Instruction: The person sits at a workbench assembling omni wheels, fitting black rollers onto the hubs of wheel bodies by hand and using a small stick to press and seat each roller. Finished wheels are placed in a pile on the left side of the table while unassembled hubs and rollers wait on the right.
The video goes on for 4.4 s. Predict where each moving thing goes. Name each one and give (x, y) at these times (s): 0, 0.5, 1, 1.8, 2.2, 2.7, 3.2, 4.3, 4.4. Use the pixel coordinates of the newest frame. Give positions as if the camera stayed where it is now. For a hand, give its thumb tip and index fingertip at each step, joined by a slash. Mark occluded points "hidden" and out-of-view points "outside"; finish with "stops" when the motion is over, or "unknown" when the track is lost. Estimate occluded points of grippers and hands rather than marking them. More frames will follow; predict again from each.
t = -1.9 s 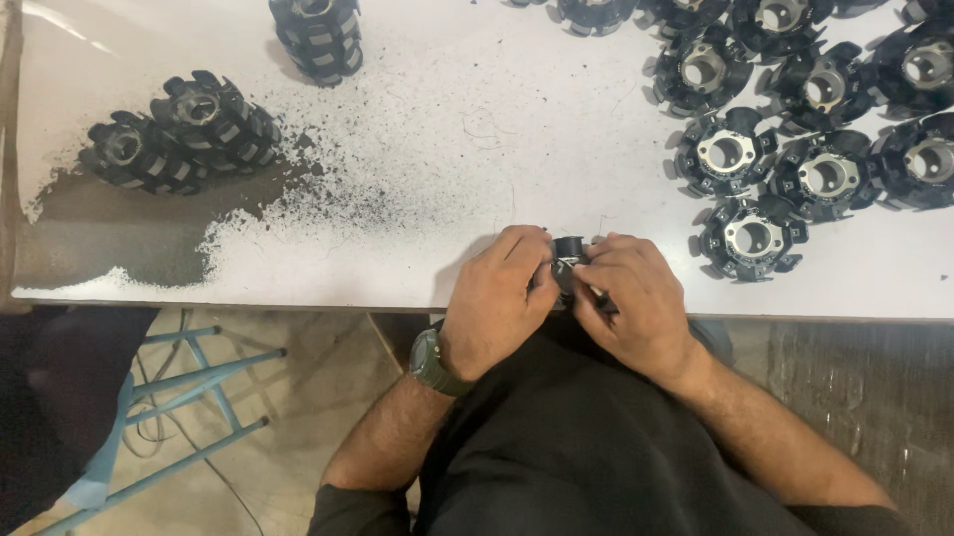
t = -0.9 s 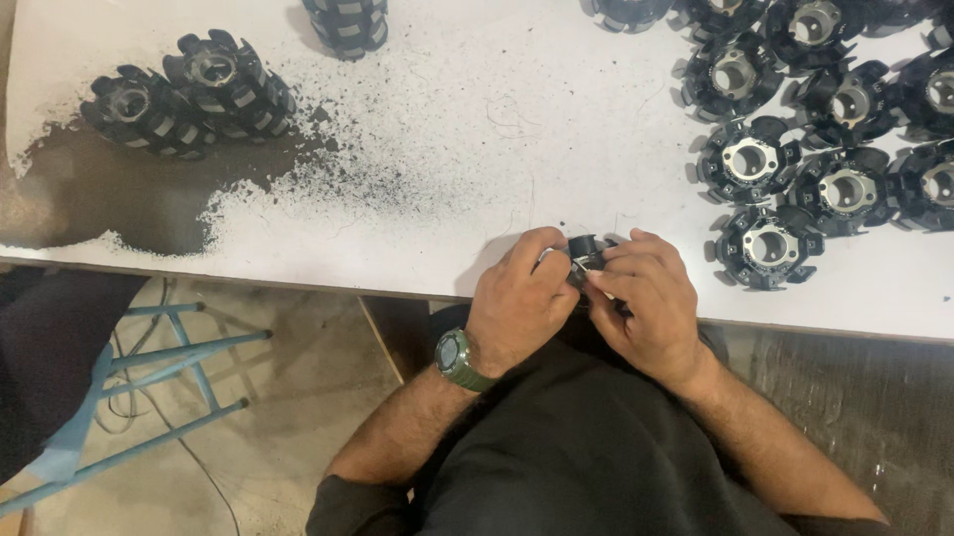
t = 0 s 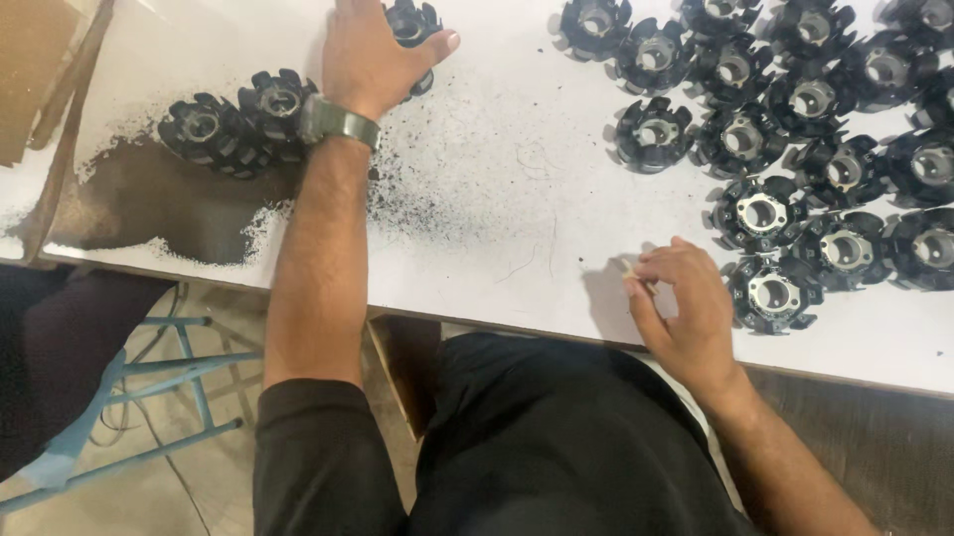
small knife with pale handle: (632, 274) (647, 290) (696, 308) (639, 317) (638, 314) (612, 297) (646, 305) (621, 298) (620, 296)
black wheel hub: (405, 27) (459, 171) (613, 296) (602, 295) (608, 297) (606, 298) (601, 300) (609, 302) (610, 302)
black wheel hub: (407, 51) (466, 181) (460, 186) stops
black wheel hub: (408, 73) (473, 190) (476, 198) stops
left hand: (453, 46)/outside (477, 226)/(451, 92) (634, 333)/(632, 221) (596, 303)/(596, 287) (602, 302)/(598, 293) (598, 301)/(592, 294) (591, 284)/(593, 268) (585, 301)/(585, 288) (585, 304)/(583, 291)
right hand: (634, 282)/(644, 271) (644, 298)/(655, 284) (693, 314)/(713, 303) (622, 313)/(634, 297) (626, 314)/(634, 295) (620, 318)/(623, 302) (631, 302)/(641, 287) (616, 312)/(623, 302) (618, 308)/(622, 297)

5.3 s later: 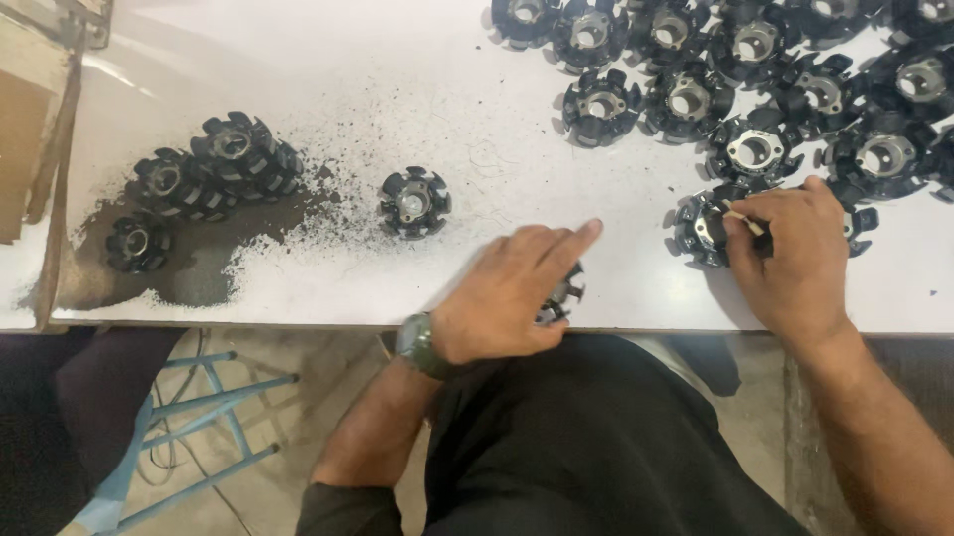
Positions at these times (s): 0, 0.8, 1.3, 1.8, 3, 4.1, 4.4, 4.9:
small knife with pale handle: (747, 223) (602, 302) (601, 304) (602, 299) (609, 286) (590, 281) (611, 307) (590, 287)
black wheel hub: (555, 292) (569, 288) (565, 292) (568, 290) (565, 290) (576, 292) (580, 295) (584, 293)
left hand: (554, 318)/(583, 218) (563, 293)/(558, 278) (561, 299)/(560, 286) (564, 289)/(556, 287) (556, 289)/(550, 267) (554, 282)/(556, 268) (553, 292)/(555, 280) (562, 301)/(561, 285)
right hand: (733, 221)/(742, 213) (594, 306)/(604, 289) (592, 307)/(594, 289) (591, 303)/(595, 286) (597, 284)/(604, 270) (592, 297)/(593, 282) (597, 301)/(601, 290) (593, 299)/(593, 292)

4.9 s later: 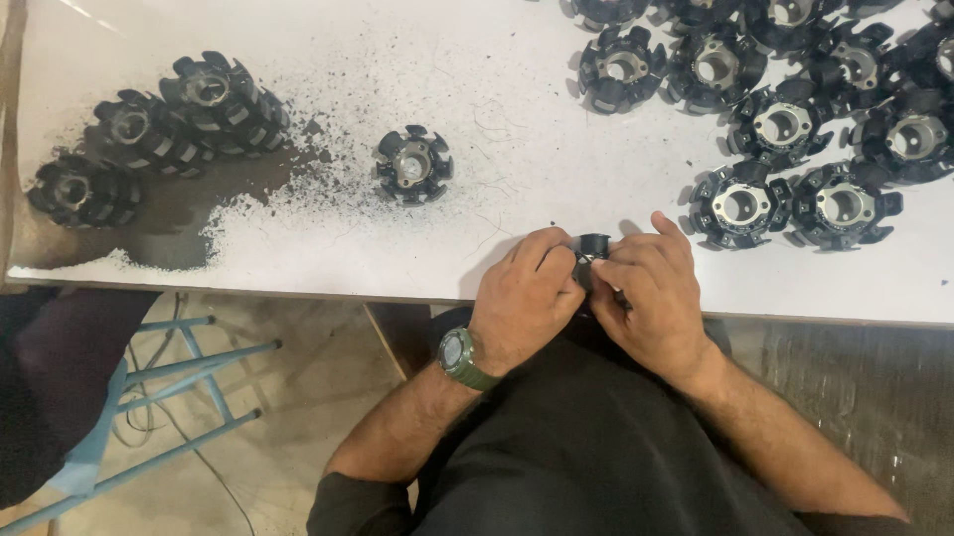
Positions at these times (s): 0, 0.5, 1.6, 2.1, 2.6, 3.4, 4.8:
small knife with pale handle: (596, 264) (597, 248) (602, 280) (595, 278) (605, 286) (610, 265) (604, 271)
black wheel hub: (590, 270) (587, 260) (661, 139) stops
black wheel hub: (411, 164) (411, 164) (560, 268) (559, 265) (567, 266) stops
left hand: (566, 277)/(568, 261) (563, 268)/(561, 255) (557, 273)/(548, 254) (560, 281)/(558, 265) (559, 269)/(552, 264) (555, 259)/(555, 231) (547, 269)/(548, 257)
right hand: (598, 276)/(601, 270) (603, 255)/(604, 245) (592, 280)/(599, 266) (586, 280)/(586, 261) (590, 284)/(594, 267) (598, 265)/(607, 251) (586, 268)/(593, 252)

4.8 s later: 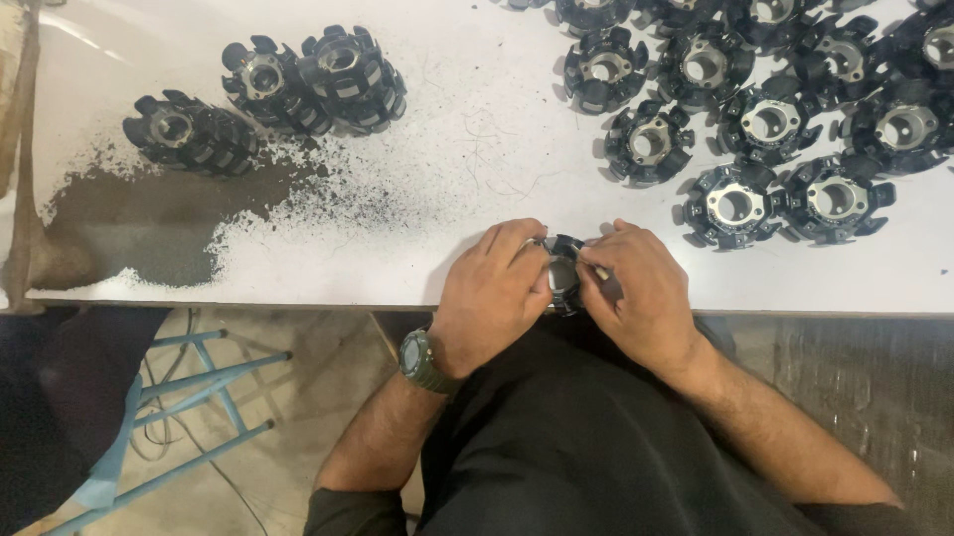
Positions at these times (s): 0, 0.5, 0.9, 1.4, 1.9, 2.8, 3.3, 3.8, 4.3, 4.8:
small knife with pale handle: (599, 271) (585, 276) (587, 279) (574, 264) (710, 213) (539, 205) (491, 363) (694, 257) (630, 278) (627, 287)
black wheel hub: (733, 205) (733, 205) (733, 205) (733, 205) (776, 197) (867, 127) stops
black wheel hub: (559, 274) (559, 274) (560, 273) (560, 272) (673, 216) (765, 144) stops
black wheel hub: (835, 198) (835, 198) (835, 198) (835, 198) (873, 218) outside stops
black wheel hub: (340, 61) (340, 61) (340, 61) (340, 61) (340, 61) (375, 121) (395, 167) (583, 271) (598, 269) (589, 271)
black wheel hub: (359, 86) (359, 86) (359, 86) (359, 86) (359, 86) (393, 136) (411, 178) (414, 188) stops
black wheel hub: (376, 106) (376, 106) (376, 106) (376, 106) (376, 106) (404, 152) (417, 190) (421, 203) stops
left hand: (542, 271)/(542, 259) (542, 260)/(539, 249) (543, 259)/(537, 246) (539, 271)/(532, 262) (423, 231)/(419, 226) (420, 164)/(373, 35) (443, 203)/(375, 79) (568, 309)/(624, 197) (596, 276)/(586, 257) (580, 272)/(580, 258)
right hand: (581, 269)/(586, 253) (574, 280)/(577, 267) (574, 278)/(578, 265) (573, 279)/(573, 268) (699, 215)/(704, 198) (545, 215)/(538, 198) (498, 373)/(495, 368) (696, 268)/(710, 248) (625, 282)/(639, 265) (610, 286)/(614, 267)

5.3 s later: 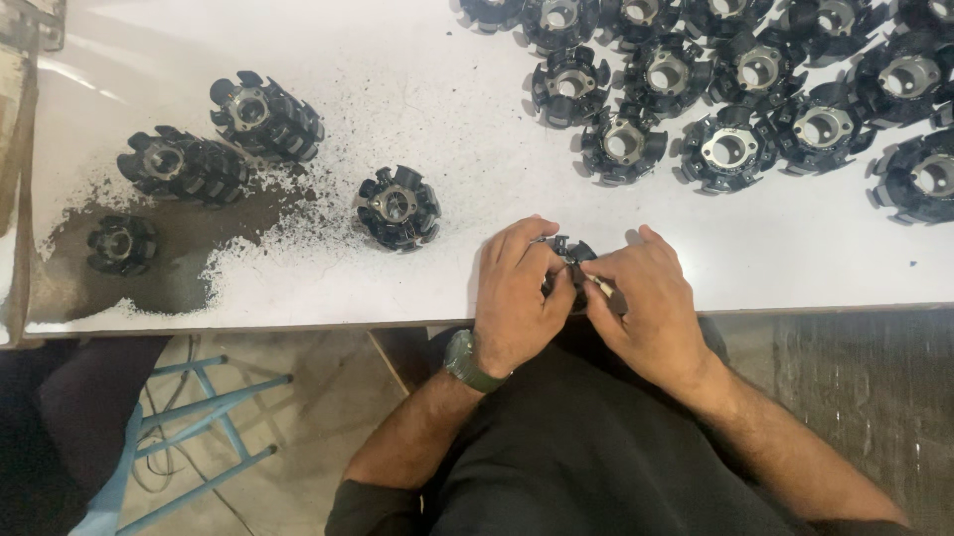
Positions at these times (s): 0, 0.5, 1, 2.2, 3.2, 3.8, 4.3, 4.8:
small knife with pale handle: (601, 283) (601, 287) (609, 279) (599, 294) (710, 238) (630, 279) (620, 274) (610, 293)
black wheel hub: (566, 274) (569, 271) (561, 275) (569, 281) (681, 229) (698, 227) stops
black wheel hub: (395, 205) (395, 205) (395, 205) (395, 205) (397, 202) (571, 271) stops
left hand: (564, 274)/(557, 268) (561, 276)/(557, 269) (555, 266)/(557, 242) (546, 282)/(544, 271) (444, 229)/(346, 131) (594, 294)/(562, 255) (573, 285)/(566, 258) (567, 278)/(565, 262)
right hand: (590, 287)/(590, 266) (592, 287)/(588, 273) (596, 276)/(606, 259) (582, 292)/(584, 278) (689, 232)/(703, 221) (619, 281)/(633, 269) (611, 280)/(621, 264) (596, 290)/(599, 273)

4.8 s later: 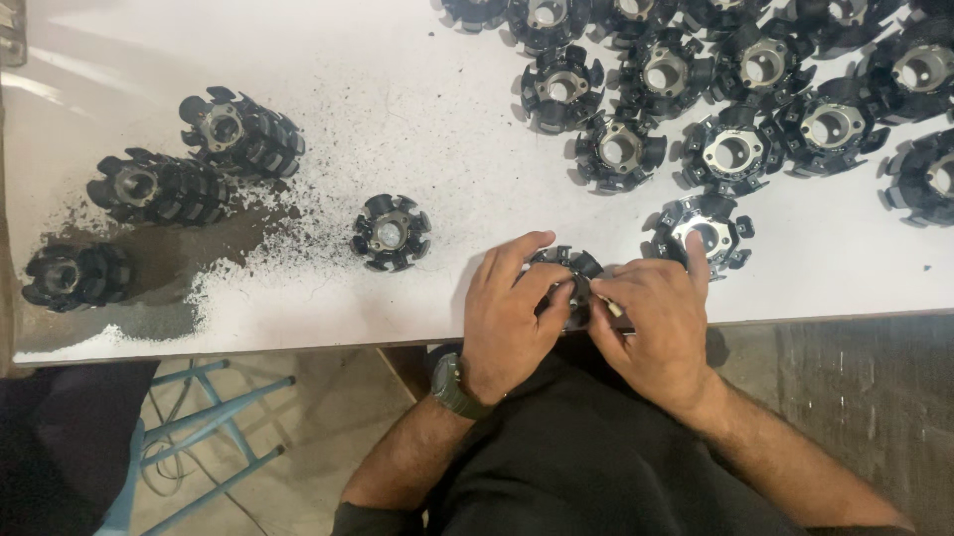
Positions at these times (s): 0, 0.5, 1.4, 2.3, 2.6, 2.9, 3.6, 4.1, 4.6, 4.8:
small knife with pale handle: (610, 304) (605, 299) (619, 290) (595, 284) (598, 292) (588, 274) (800, 218) (784, 244) (579, 291) (578, 292)
black wheel hub: (701, 238) (701, 238) (701, 238) (701, 238) (701, 238) (701, 238) (861, 192) (870, 206) stops
black wheel hub: (566, 287) (569, 285) (568, 288) (571, 285) (570, 285) (570, 284) (760, 222) stops
black wheel hub: (391, 232) (391, 232) (391, 232) (391, 232) (391, 232) (391, 232) (398, 225) (532, 280) stops
left hand: (564, 290)/(562, 274) (573, 286)/(565, 278) (560, 283)/(555, 254) (552, 273)/(553, 259) (547, 279)/(545, 268) (548, 284)/(547, 270) (451, 234)/(359, 170) (549, 310)/(558, 260) (535, 283)/(530, 268) (535, 282)/(530, 266)
right hand: (595, 299)/(598, 284) (594, 298)/(597, 282) (605, 289)/(610, 274) (587, 293)/(586, 278) (586, 292)/(586, 279) (584, 285)/(581, 274) (796, 232)/(808, 228) (766, 246)/(790, 236) (569, 291)/(568, 273) (568, 290)/(566, 273)

